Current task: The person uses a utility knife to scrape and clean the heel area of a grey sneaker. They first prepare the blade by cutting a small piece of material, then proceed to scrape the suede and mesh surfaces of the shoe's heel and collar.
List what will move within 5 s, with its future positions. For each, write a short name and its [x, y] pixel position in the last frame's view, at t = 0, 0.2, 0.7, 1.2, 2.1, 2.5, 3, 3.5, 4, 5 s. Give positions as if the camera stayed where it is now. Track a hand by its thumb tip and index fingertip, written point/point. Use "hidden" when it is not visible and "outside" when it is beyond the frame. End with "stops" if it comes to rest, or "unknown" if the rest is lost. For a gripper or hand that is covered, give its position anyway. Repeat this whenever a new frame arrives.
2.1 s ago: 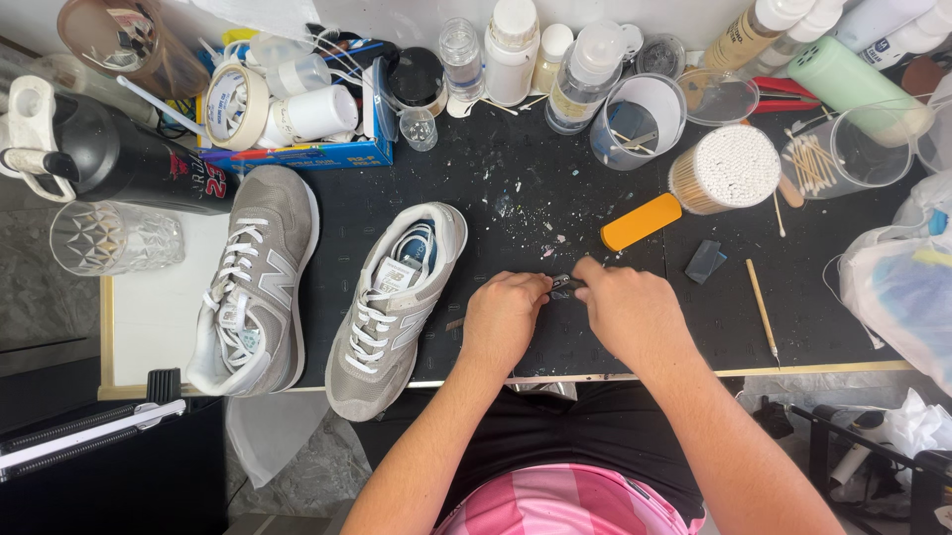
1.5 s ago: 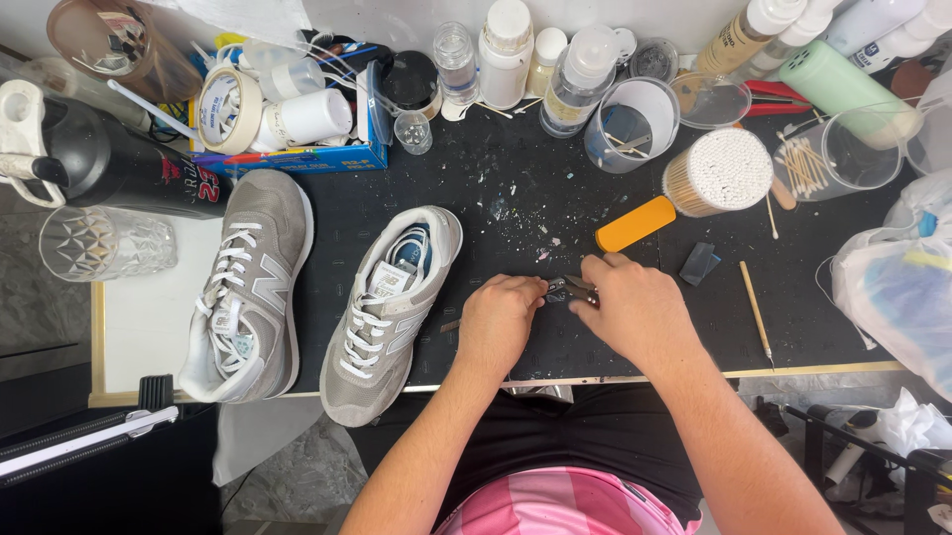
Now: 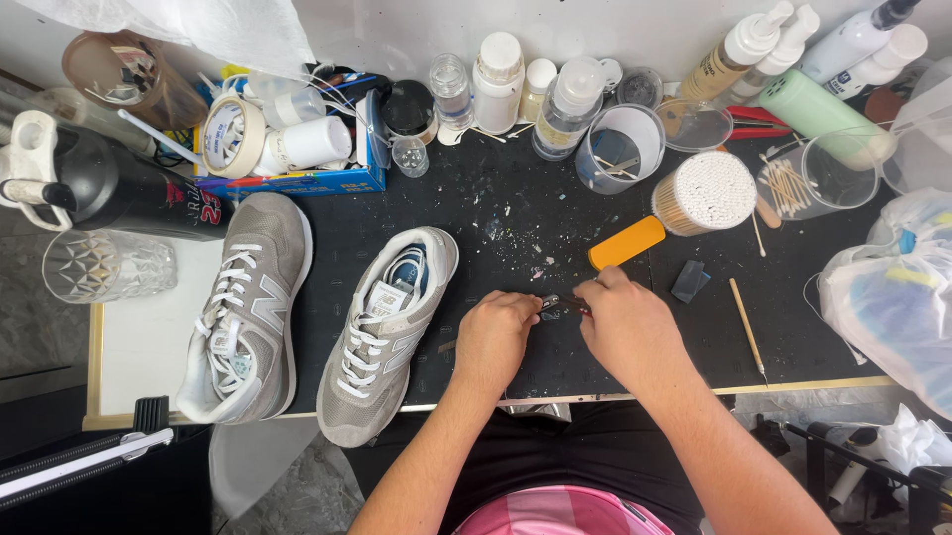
grey New Balance sneaker: [387, 334] [387, 334] [387, 334] [387, 334] [387, 334] [387, 334] [387, 334] [421, 325] [430, 326] [439, 340]
grey utility knife: [531, 308] [533, 308] [531, 306] [532, 304] [533, 303] [577, 340] [572, 301] [582, 296] [593, 309] [609, 291]
red thread snips: [580, 303] [582, 304] [586, 307] [590, 304] [608, 299] [633, 295] stops
left hand: [534, 314]/[539, 302] [534, 314]/[540, 302] [533, 314]/[539, 300] [532, 312]/[539, 300] [535, 312]/[538, 297] [565, 356]/[564, 346] [456, 296]/[431, 288] [471, 292]/[446, 288] [513, 291]/[504, 275] [549, 291]/[528, 297]
right hand: [589, 318]/[582, 295] [579, 305]/[580, 297] [581, 325]/[589, 303] [578, 320]/[585, 298] [610, 315]/[604, 288] [602, 327]/[594, 285] [588, 323]/[573, 318] [593, 314]/[575, 298] [602, 323]/[605, 312] [624, 305]/[616, 301]

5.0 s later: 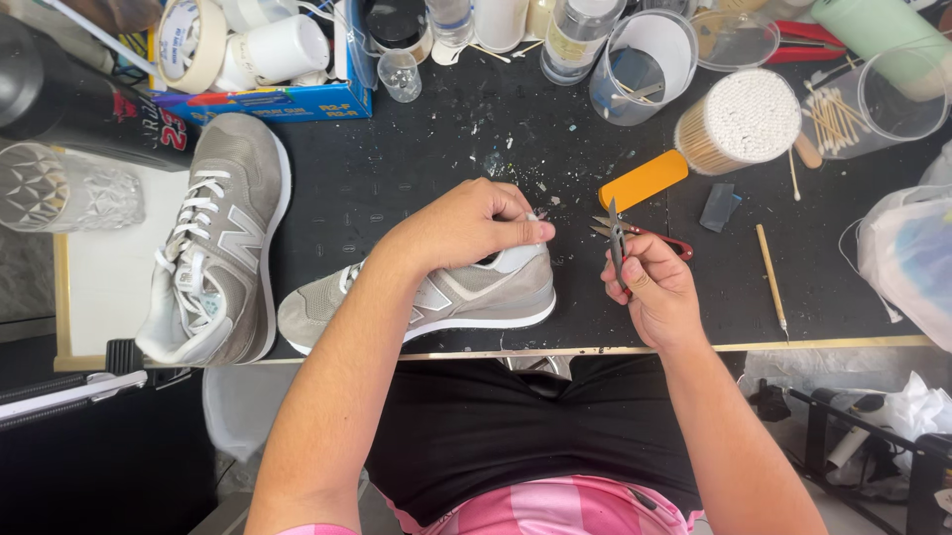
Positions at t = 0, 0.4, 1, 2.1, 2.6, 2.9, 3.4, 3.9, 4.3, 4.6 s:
grey New Balance sneaker: [431, 290] [430, 290] [418, 286] stops
grey utility knife: [616, 245] [609, 271] [572, 264] [563, 270] [570, 269] stops
left hand: [551, 238]/[528, 246] [538, 257]/[520, 243] [520, 253]/[509, 215] [523, 255]/[512, 218] [523, 252]/[510, 216] stops
right hand: [631, 260]/[623, 256] [617, 289]/[603, 280] [574, 268]/[566, 258] [570, 276]/[565, 264] [577, 272]/[575, 262] [573, 274]/[572, 264] [577, 275]/[576, 263] stops

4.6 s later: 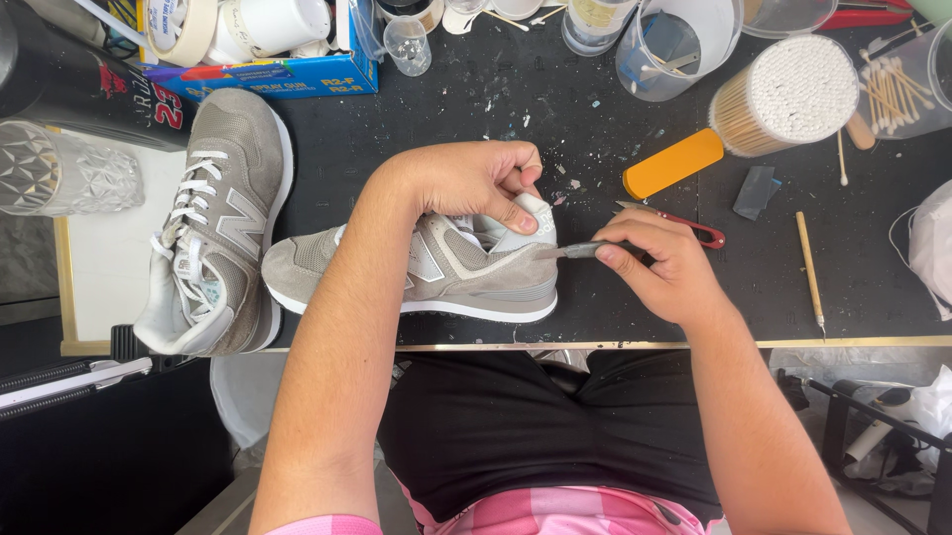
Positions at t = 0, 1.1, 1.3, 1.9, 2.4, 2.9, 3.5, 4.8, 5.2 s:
grey utility knife: [588, 250] [582, 254] [586, 253] [584, 257] [583, 257] [580, 257] stops
right hand: [597, 255]/[596, 244] [589, 259]/[588, 249] [594, 257]/[593, 246] [590, 262]/[589, 249] [588, 263]/[587, 251] [586, 264]/[588, 251] [588, 265]/[588, 253] [581, 272]/[580, 259] [587, 275]/[586, 250]

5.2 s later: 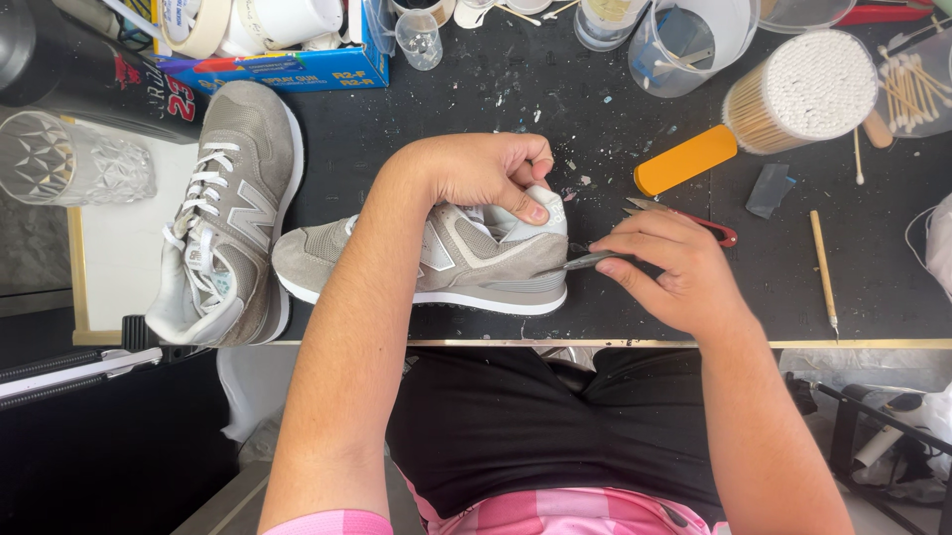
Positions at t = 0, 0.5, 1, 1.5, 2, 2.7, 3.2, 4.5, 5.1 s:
grey New Balance sneaker: [431, 259] [431, 258] [431, 259] [434, 269] [423, 277] [459, 309] [389, 242] [340, 268] [340, 268]
grey New Balance sneaker: [228, 215] [228, 215] [228, 215] [228, 215] [228, 215] [228, 215] [162, 192] [561, 197] [557, 217]
grey utility knife: [589, 260] [594, 265] [611, 304] [608, 226] [592, 235] [589, 231] [524, 211] [661, 293] [676, 261]
left hand: [544, 224]/[534, 189] [545, 225]/[533, 189] [545, 223]/[533, 189] [544, 226]/[535, 191] [539, 223]/[512, 210] [360, 296]/[305, 270] [162, 294]/[170, 288] [552, 316]/[541, 294] [610, 317]/[601, 260]
right hand: [598, 272]/[598, 247] [602, 273]/[602, 251] [568, 295]/[572, 272] [575, 249]/[570, 240] [548, 256]/[552, 234] [541, 278]/[558, 208] [461, 248]/[499, 203] [627, 316]/[622, 278] [658, 283]/[641, 241]

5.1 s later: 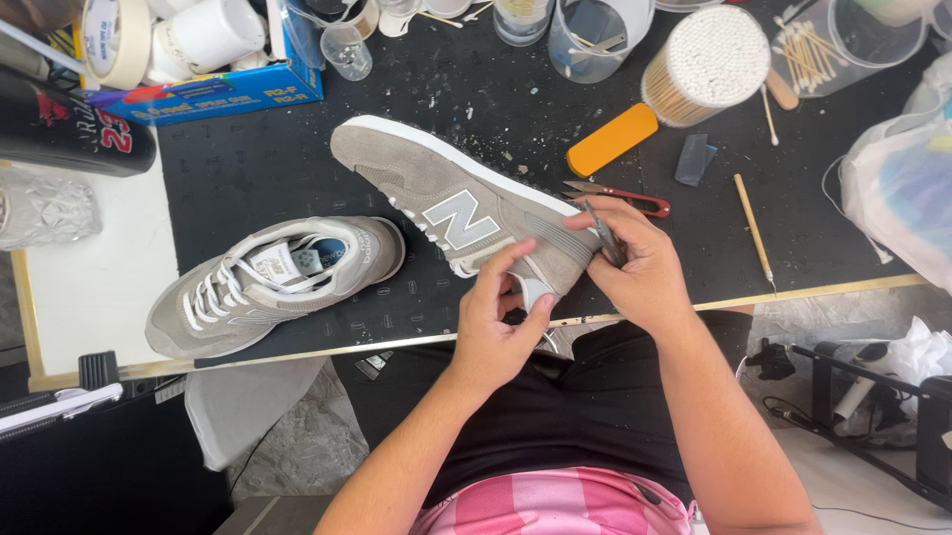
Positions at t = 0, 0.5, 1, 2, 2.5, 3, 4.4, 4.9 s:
grey utility knife: [605, 238] [614, 287] [603, 284] [603, 287] [602, 278] [601, 290] [606, 295] [613, 285]
left hand: [547, 299]/[529, 246] [543, 262]/[546, 247] [521, 262]/[525, 259] [520, 263]/[520, 265] stops
right hand: [594, 262]/[569, 223] [609, 300]/[616, 273] [599, 296]/[607, 271] [605, 299]/[604, 275] [607, 294]/[606, 270] [603, 303]/[601, 280] [608, 308]/[605, 285] [613, 298]/[613, 271]

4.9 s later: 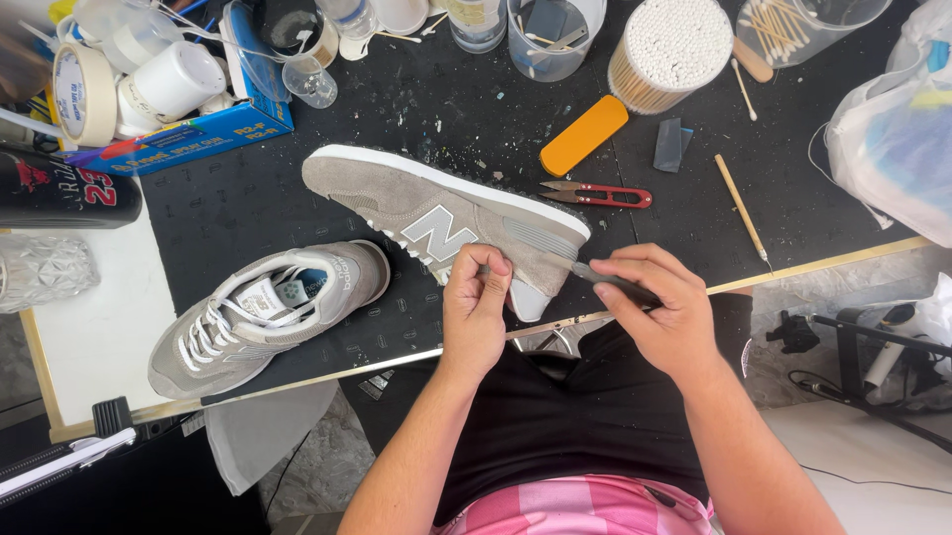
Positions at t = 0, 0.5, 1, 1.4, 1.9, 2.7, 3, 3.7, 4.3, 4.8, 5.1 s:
grey utility knife: [598, 278] [589, 285] [581, 284] [579, 286] [579, 283] [577, 296] [579, 295] [574, 296] [579, 294] [576, 299] [573, 303]
right hand: [600, 291]/[596, 264] [588, 299]/[588, 273] [583, 302]/[583, 273] [581, 304]/[581, 276] [581, 300]/[582, 272] [575, 309]/[577, 283] [578, 308]/[580, 282] [575, 312]/[577, 285] [576, 304]/[577, 277] [573, 311]/[575, 286] [570, 314]/[570, 289]

